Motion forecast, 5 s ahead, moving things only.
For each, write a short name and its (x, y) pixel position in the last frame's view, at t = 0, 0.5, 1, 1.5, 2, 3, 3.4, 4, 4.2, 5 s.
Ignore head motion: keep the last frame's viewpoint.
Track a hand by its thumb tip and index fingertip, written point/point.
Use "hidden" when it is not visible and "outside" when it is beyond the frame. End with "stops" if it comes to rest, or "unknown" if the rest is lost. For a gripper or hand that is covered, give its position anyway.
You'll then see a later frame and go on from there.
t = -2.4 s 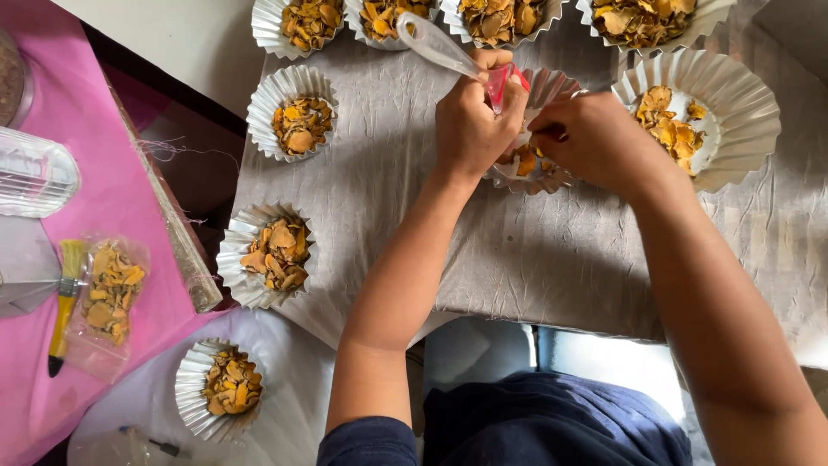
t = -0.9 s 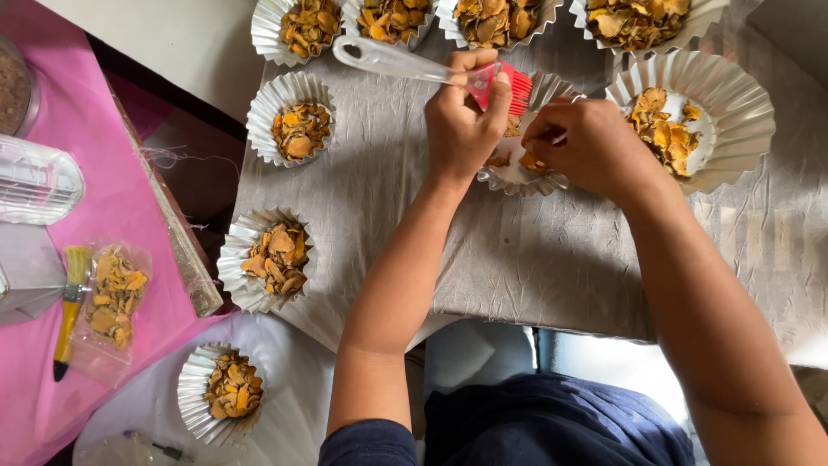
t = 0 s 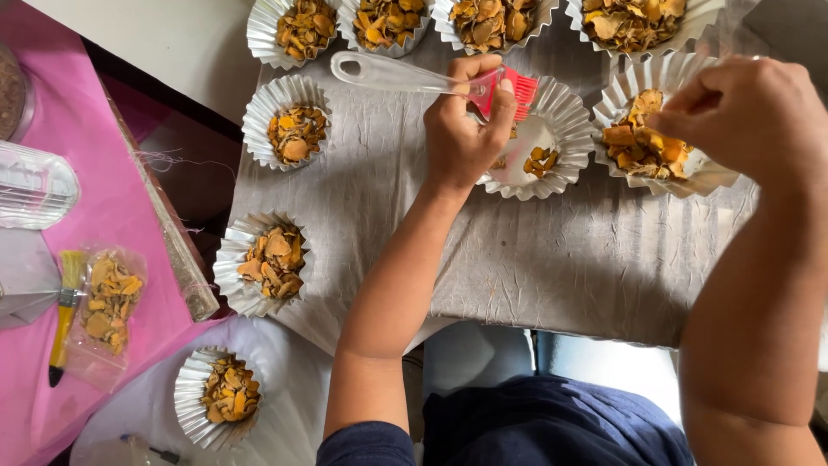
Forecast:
red silicone brush with clear handle: (437, 83) (434, 90) (456, 97) (446, 82) (448, 67) (428, 91) (431, 67) (445, 68) (445, 70) (455, 69)
pinch of dried yellow-orange slices: (541, 162) (541, 162) (541, 162) (541, 162) (549, 137) (568, 82) hidden hidden hidden hidden
left hand: (505, 87)/(497, 66) (492, 77)/(483, 56) (515, 96)/(512, 75) (498, 85)/(496, 65) (499, 87)/(495, 78) (492, 77)/(483, 55) (475, 67)/(475, 48) (496, 74)/(490, 53) (498, 77)/(493, 56) (506, 86)/(504, 76)
right hand: (651, 114)/(671, 109) (499, 138)/(508, 139) (552, 100)/(548, 89) (564, 131)/(571, 127) (525, 162)/(537, 169) (574, 89)/(573, 76) (570, 110)/(568, 98) (492, 169)/(494, 138) (512, 147)/(505, 147) (664, 67)/(680, 55)

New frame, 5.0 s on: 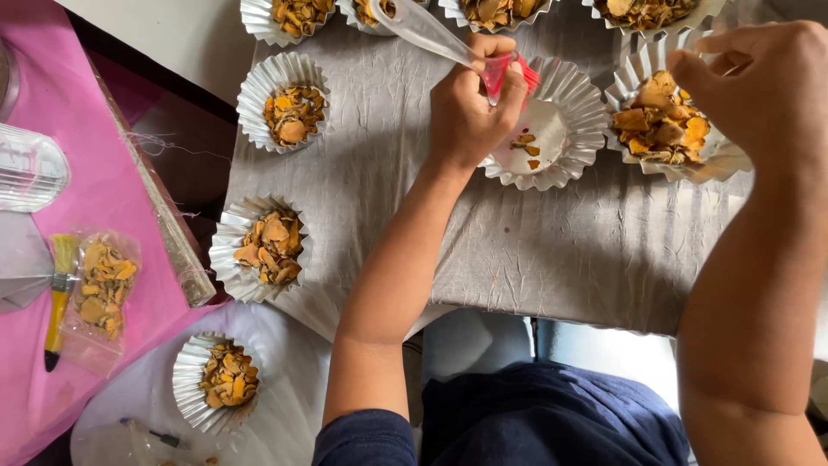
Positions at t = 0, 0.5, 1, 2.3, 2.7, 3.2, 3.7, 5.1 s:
red silicone brush with clear handle: (459, 50) (453, 45) (453, 46) (442, 52) (448, 50) (455, 63) (438, 50) (432, 63)
left hand: (512, 69)/(511, 58) (506, 63)/(502, 48) (506, 61)/(501, 48) (508, 62)/(504, 50) (506, 62)/(501, 50) (527, 71)/(523, 49) (504, 55)/(496, 36) (501, 52)/(492, 29)
right hand: (678, 51)/(695, 37) (525, 149)/(517, 146) (513, 143)/(526, 152) (629, 90)/(619, 83) (549, 143)/(563, 163) (564, 75)/(571, 68) (564, 100)/(556, 84) (655, 20)/(650, 30)

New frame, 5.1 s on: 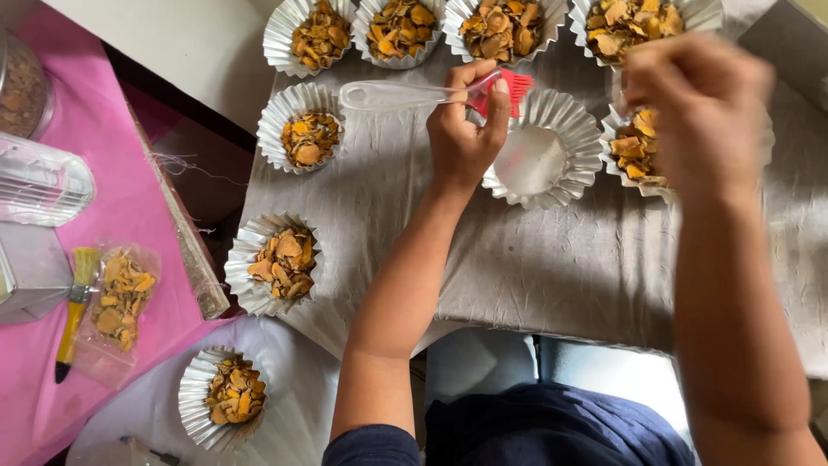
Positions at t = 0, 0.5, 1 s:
red silicone brush with clear handle: (437, 96) (435, 92) (415, 88)
left hand: (500, 87)/(492, 67) (496, 87)/(489, 70) (478, 74)/(468, 56)
right hand: (636, 61)/(632, 70) (708, 148)/(704, 138) (539, 218)/(515, 202)

